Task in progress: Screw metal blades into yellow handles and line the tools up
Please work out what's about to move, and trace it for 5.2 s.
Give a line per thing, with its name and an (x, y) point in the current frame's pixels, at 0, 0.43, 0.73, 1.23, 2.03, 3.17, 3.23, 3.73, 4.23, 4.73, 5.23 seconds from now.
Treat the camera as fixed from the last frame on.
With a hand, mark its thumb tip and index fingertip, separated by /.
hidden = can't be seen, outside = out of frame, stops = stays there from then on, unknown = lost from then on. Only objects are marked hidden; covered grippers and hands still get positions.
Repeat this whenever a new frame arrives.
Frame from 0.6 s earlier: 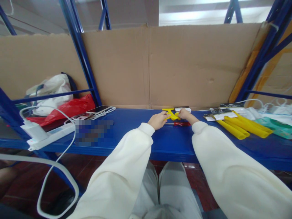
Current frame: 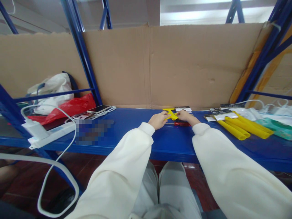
yellow scraper handle: (169, 116) (170, 115) (169, 115) (165, 114) (174, 109) (171, 113) stops
black and white packaging card: (225, 115) (225, 115) (225, 115) (225, 115) (225, 115) (225, 115) (225, 115) (225, 115) (225, 115) (225, 115) (227, 108)
left hand: (166, 120)/(171, 116) (166, 121)/(170, 116) (165, 121)/(170, 117) (162, 117)/(162, 108) (167, 118)/(168, 111) (169, 116)/(168, 114) (168, 116)/(168, 115) (167, 118)/(170, 116) (165, 117)/(169, 115) (162, 108)/(166, 103) (159, 111)/(162, 109)
right hand: (175, 116)/(175, 117) (177, 118)/(175, 117) (177, 116)/(176, 116) (166, 114)/(162, 113) (186, 103)/(183, 101) (182, 107)/(179, 106) (182, 107)/(179, 106) (180, 109)/(177, 108) (173, 116)/(174, 116) (176, 114)/(175, 112) unknown

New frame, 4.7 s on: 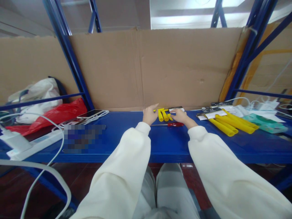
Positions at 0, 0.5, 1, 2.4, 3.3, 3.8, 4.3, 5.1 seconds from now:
yellow scraper handle: (235, 123) (232, 119) (229, 114) (168, 110) (170, 123) (160, 122) (154, 121) (146, 121)
black and white packaging card: (215, 113) (216, 107) (218, 100) (163, 101) (160, 104) (156, 110) (157, 117) (178, 102)
left hand: (156, 110)/(159, 104) (153, 113)/(156, 110) (153, 114)/(156, 111) (160, 110)/(158, 105) (162, 107)/(164, 110) (150, 107)/(152, 108) unknown

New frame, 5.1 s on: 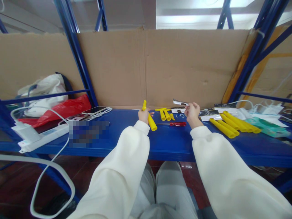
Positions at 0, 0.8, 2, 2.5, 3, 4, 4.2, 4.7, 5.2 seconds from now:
yellow scraper handle: (150, 119) (153, 121) (153, 122) (142, 123) (138, 124) (141, 127) stops
black and white packaging card: (181, 103) (178, 108) (176, 110) (179, 110) stops
red-handled screwdriver: (173, 124) (173, 124) (173, 124) (173, 125) (177, 119) stops
left hand: (148, 108)/(148, 107) (154, 109)/(152, 108) (154, 110)/(154, 109) (147, 114)/(149, 113) (146, 117)/(147, 116) (148, 120)/(149, 122) stops
right hand: (187, 102)/(191, 103) (181, 108)/(182, 105) (179, 111)/(176, 110) (174, 127)/(175, 125) (176, 122)/(176, 121) (176, 119)/(176, 119) stops

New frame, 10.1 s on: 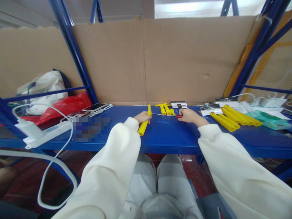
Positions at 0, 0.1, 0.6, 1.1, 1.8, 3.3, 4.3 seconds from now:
yellow scraper handle: (145, 124) (145, 124) (145, 124) (144, 124) (145, 124) (146, 123) (159, 124)
left hand: (149, 119)/(149, 121) (149, 119)/(149, 121) (149, 119)/(150, 121) (149, 119)/(150, 121) (149, 119)/(150, 121) (152, 117)/(152, 117) (166, 119)/(166, 118)
right hand: (179, 118)/(179, 117) (179, 118)/(178, 116) (179, 118)/(178, 117) (179, 118)/(178, 117) (179, 119)/(179, 119) (176, 121)/(174, 121) (170, 113)/(169, 113)

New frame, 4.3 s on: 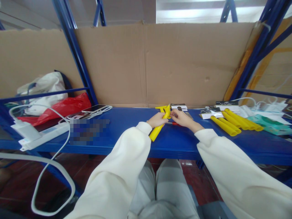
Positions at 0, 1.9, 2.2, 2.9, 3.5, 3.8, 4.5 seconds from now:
yellow scraper handle: (159, 127) hidden (165, 116) (147, 122) stops
red-handled screwdriver: (175, 123) (175, 123) (175, 123) (175, 123) (175, 121) (181, 115) (182, 113)
right hand: (171, 115)/(170, 116) (185, 116)/(183, 119) (180, 115)/(179, 118) unknown

